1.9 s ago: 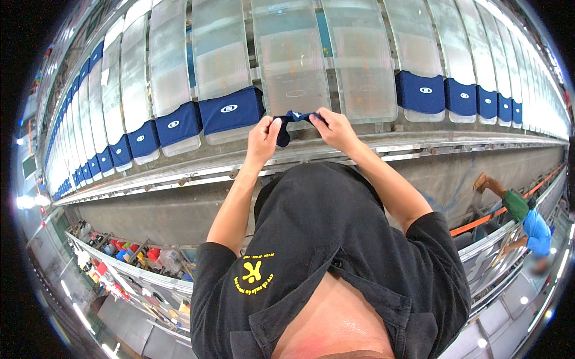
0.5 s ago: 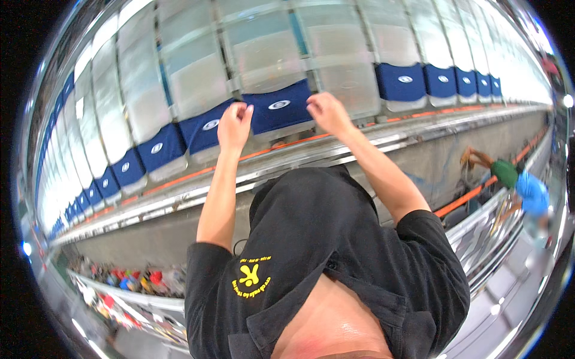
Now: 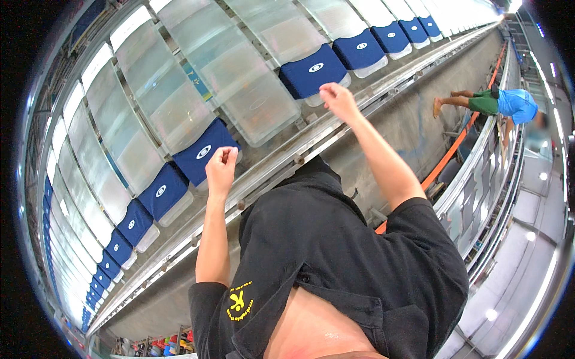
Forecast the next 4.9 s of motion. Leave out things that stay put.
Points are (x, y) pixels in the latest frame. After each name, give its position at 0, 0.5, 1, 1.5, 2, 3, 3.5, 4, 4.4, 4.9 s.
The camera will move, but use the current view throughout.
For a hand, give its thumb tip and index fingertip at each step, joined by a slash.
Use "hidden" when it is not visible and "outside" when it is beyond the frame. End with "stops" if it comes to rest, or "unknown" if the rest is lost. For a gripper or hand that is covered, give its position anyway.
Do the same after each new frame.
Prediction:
navy fabric piece with logo: (314, 70) (314, 70) (315, 71) (317, 73) (331, 78) (331, 84) (320, 74) stops
left hand: (236, 149)/(233, 151) (277, 85)/(266, 86) (272, 74)/(267, 78) (298, 75)/(293, 87) (317, 77)/(319, 87) (299, 95)/(292, 97) (282, 76)/(273, 80) (292, 86)/(294, 102) (296, 92)/(293, 99) (328, 53)/(315, 55)
right hand: (320, 92)/(320, 90) (320, 52)/(320, 50) (324, 46)/(325, 45) (315, 61)/(321, 65) (320, 70)/(324, 78) (340, 69)/(339, 66) (327, 53)/(326, 50) (328, 70)/(330, 64) (364, 74)/(361, 72) (362, 38)/(359, 39)

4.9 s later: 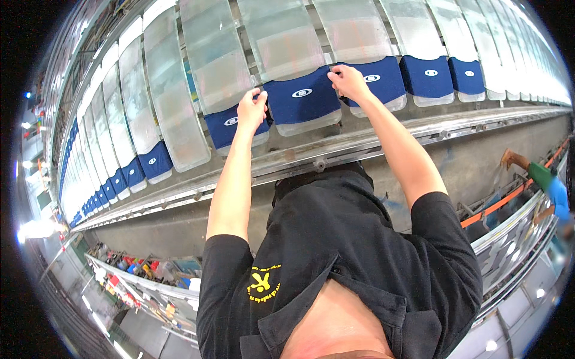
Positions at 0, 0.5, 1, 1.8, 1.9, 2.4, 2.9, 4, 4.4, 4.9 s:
navy fabric piece with logo: (302, 97) (305, 96) (307, 98) (308, 110) (309, 115) (318, 137) (305, 102) (307, 94) stops
left hand: (266, 94)/(260, 91) (262, 87)/(259, 91) (287, 91)/(279, 104) (299, 110)/(305, 115) (300, 114)/(303, 122) (280, 142)/(274, 147) (271, 95)/(264, 100) (273, 93)/(263, 81) (290, 70)/(280, 68) (331, 69)/(318, 66)
right hand: (330, 75)/(334, 73) (327, 68)/(331, 68) (316, 78)/(324, 83) (306, 108)/(311, 114) (309, 112)/(315, 116) (344, 123)/(345, 120) (333, 80)/(336, 77) (355, 100)/(359, 86) (396, 75)/(397, 69) (386, 61)/(386, 60)

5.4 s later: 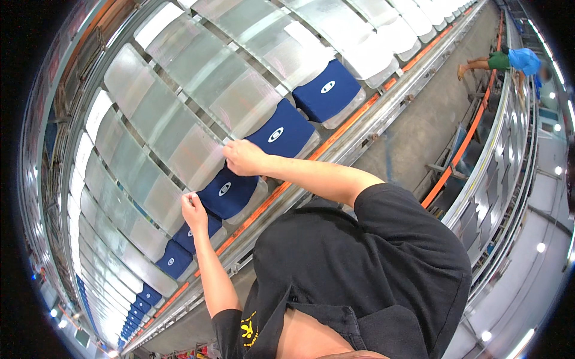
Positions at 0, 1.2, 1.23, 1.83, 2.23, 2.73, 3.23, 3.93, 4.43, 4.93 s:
navy fabric piece with logo: (226, 190) (235, 215) (232, 216) (243, 206) (232, 190) (225, 194) stops
navy fabric piece with logo: (280, 135) (280, 135) (280, 135) (280, 135) (280, 135) (280, 135) (272, 140) (279, 142) (291, 149) (295, 152)
left hand: (194, 194)/(194, 197) (219, 207)/(224, 211) (220, 211)/(224, 215) (219, 216)/(217, 217) (206, 195)/(202, 195) (244, 168)/(245, 166) (233, 150)/(230, 153) (263, 142)/(267, 153) (278, 150)/(283, 157) (286, 169)/(285, 175)
right hand: (229, 159)/(230, 155) (221, 197)/(227, 194) (222, 197)/(229, 194) (253, 175)/(253, 171) (237, 154)/(240, 149) (294, 111)/(297, 105) (280, 102)/(283, 102) (274, 132)/(280, 132) (281, 146)/(283, 148) (307, 142)/(310, 141)

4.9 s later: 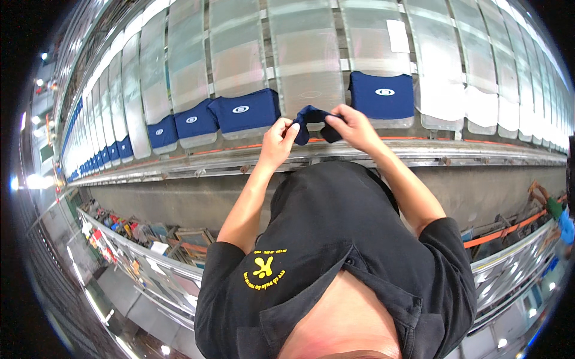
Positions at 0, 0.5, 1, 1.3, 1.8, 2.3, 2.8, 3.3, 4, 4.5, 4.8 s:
navy fabric piece with logo: (312, 118) (310, 128) (310, 116) (311, 108) stops
navy fabric piece with logo: (383, 95) (383, 95) (383, 95) (383, 95) (383, 95) (383, 95) (383, 95) (383, 96) (389, 102) (393, 116) (398, 127)
left hand: (296, 127)/(292, 132) (277, 136)/(270, 137) (281, 106)/(275, 106) (282, 92)/(276, 94) (278, 85)/(271, 82) (278, 103)/(278, 120) (341, 83)/(330, 80) (345, 78)/(340, 80) (377, 89)/(379, 100) (383, 109)/(380, 121) (369, 129)/(364, 134)
right hand: (329, 119)/(332, 120) (347, 125)/(352, 128) (346, 97)/(350, 97) (346, 84)/(350, 83) (374, 100)/(378, 97) (411, 89)/(411, 84) (408, 80)/(408, 79) (404, 76)/(403, 79) (384, 90)/(386, 102) (395, 111)/(397, 115) (415, 128)/(416, 127)

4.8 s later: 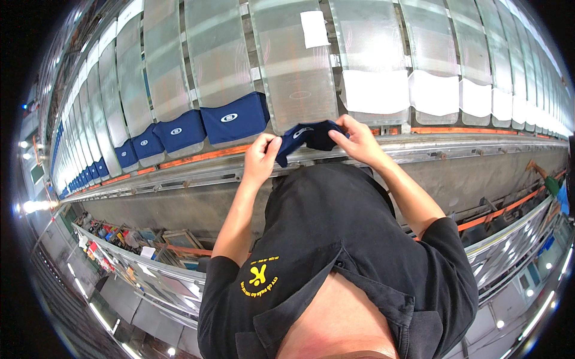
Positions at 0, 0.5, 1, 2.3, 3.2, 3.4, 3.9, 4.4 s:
navy fabric piece with logo: (306, 136) (304, 115) (301, 104) stops
white fabric piece with logo: (376, 92) (376, 92) (376, 92) (366, 94) (390, 113) (396, 121) (385, 121) (374, 95)
left hand: (279, 140)/(277, 144) (269, 102)/(263, 108) (266, 84)/(258, 82) (342, 81)/(335, 89) (381, 94)/(383, 94) (385, 97)/(388, 96) (353, 112)/(343, 116) (342, 79)/(330, 83)
right hand: (332, 133)/(336, 130) (333, 96)/(339, 92) (349, 88)/(355, 83) (378, 68)/(377, 73) (383, 87)/(386, 99) (391, 89)/(391, 100) (410, 104)/(409, 107) (405, 76)/(408, 74)

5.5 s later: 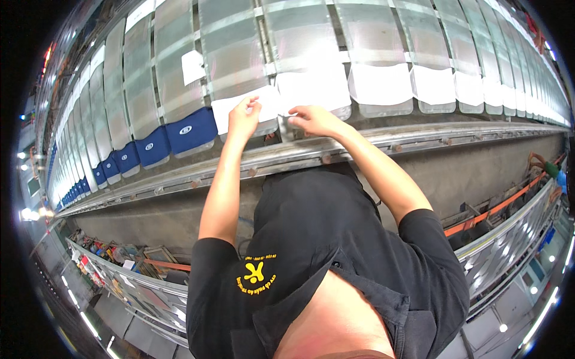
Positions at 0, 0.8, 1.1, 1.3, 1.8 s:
white fabric piece with logo: (313, 91) (316, 91) (310, 97) (310, 98) (313, 110)
left hand: (260, 104)/(256, 97) (283, 81)/(280, 80) (293, 89)/(287, 92) (302, 93)/(303, 97) (307, 106)/(313, 106)
right hand: (292, 120)/(291, 115) (337, 69)/(339, 71) (323, 82)/(328, 87) (314, 86)/(317, 96) (312, 100)/(312, 110)

